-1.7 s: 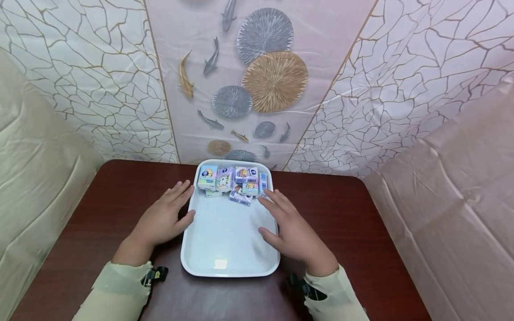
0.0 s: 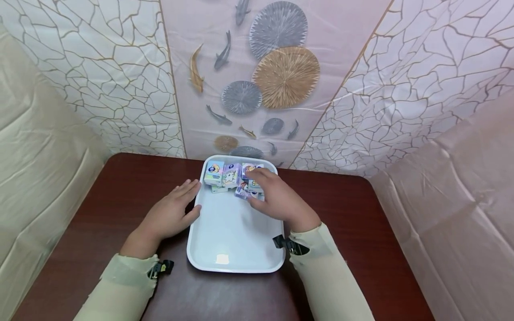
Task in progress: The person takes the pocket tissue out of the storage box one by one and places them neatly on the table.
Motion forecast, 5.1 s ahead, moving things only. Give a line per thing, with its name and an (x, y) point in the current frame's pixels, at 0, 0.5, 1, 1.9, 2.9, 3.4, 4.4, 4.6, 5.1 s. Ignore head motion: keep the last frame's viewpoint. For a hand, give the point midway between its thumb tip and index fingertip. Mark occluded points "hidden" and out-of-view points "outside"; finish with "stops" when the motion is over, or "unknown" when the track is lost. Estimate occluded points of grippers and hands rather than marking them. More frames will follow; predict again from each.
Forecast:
purple tissue pack with white cartoon: (230, 174) (230, 174) (230, 174) (230, 175) (238, 175) (249, 181) (273, 195) (278, 197) (287, 200)
right hand: (252, 185) (244, 177) (238, 172) (239, 174) (247, 174) (258, 180) (283, 195) (286, 197) (296, 199)

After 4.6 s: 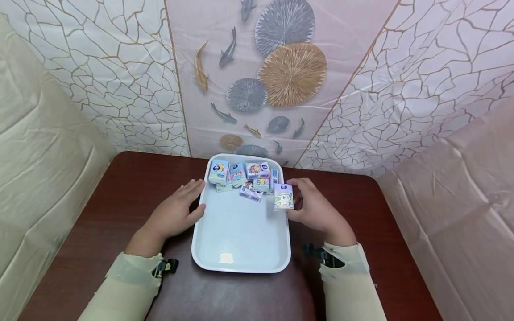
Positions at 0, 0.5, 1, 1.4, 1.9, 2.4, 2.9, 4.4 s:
purple tissue pack with white cartoon: (284, 196) (293, 200) (298, 202) (295, 210) (294, 212) stops
right hand: (292, 196) (302, 199) (308, 202) (304, 209) (302, 213) (302, 212) (306, 200) (273, 182)

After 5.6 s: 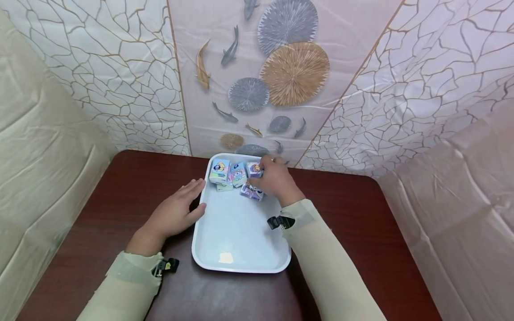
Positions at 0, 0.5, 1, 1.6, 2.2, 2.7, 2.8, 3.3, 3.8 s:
purple tissue pack with orange cartoon: (257, 169) (255, 169) (255, 174) (260, 177) (279, 179) (293, 189) (296, 191) (305, 204) (308, 212)
right hand: (260, 174) (259, 173) (260, 175) (273, 173) (289, 176) (302, 186) (304, 188) (315, 201) (316, 208)

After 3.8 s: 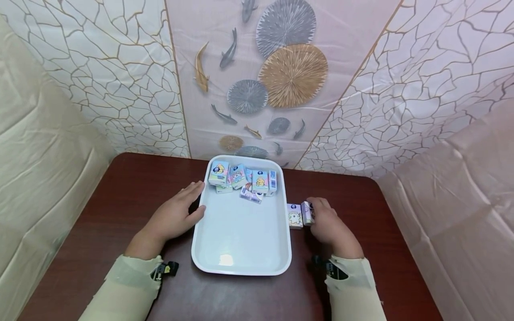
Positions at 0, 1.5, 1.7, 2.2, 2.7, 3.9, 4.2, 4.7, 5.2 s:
right hand: (316, 209) (305, 214) (305, 213) (306, 214) (305, 213) (286, 195) (279, 192) (273, 186) (267, 180)

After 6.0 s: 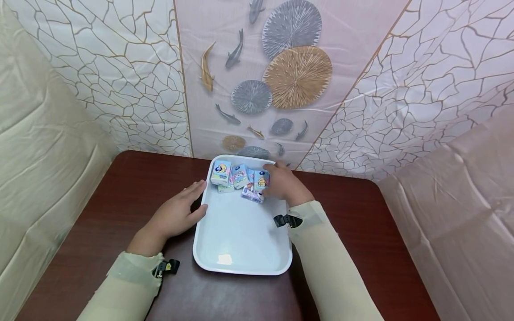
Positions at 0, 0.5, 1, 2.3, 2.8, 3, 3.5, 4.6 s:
blue tissue pack with yellow cartoon: (261, 180) (261, 181) (261, 182) (278, 182) (293, 189) (300, 194) (315, 203) (330, 213)
right hand: (268, 179) (268, 180) (268, 182) (285, 181) (297, 190) (305, 194) (317, 203) (334, 211)

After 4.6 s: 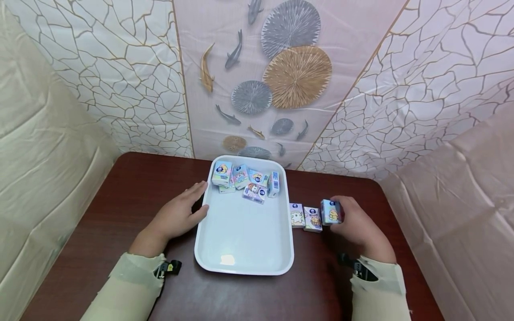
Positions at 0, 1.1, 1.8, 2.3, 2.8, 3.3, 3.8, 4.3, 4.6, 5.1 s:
right hand: (335, 211) (334, 217) (334, 218) (333, 218) (333, 218) (329, 217) (327, 210) (315, 203) (304, 202) (291, 200)

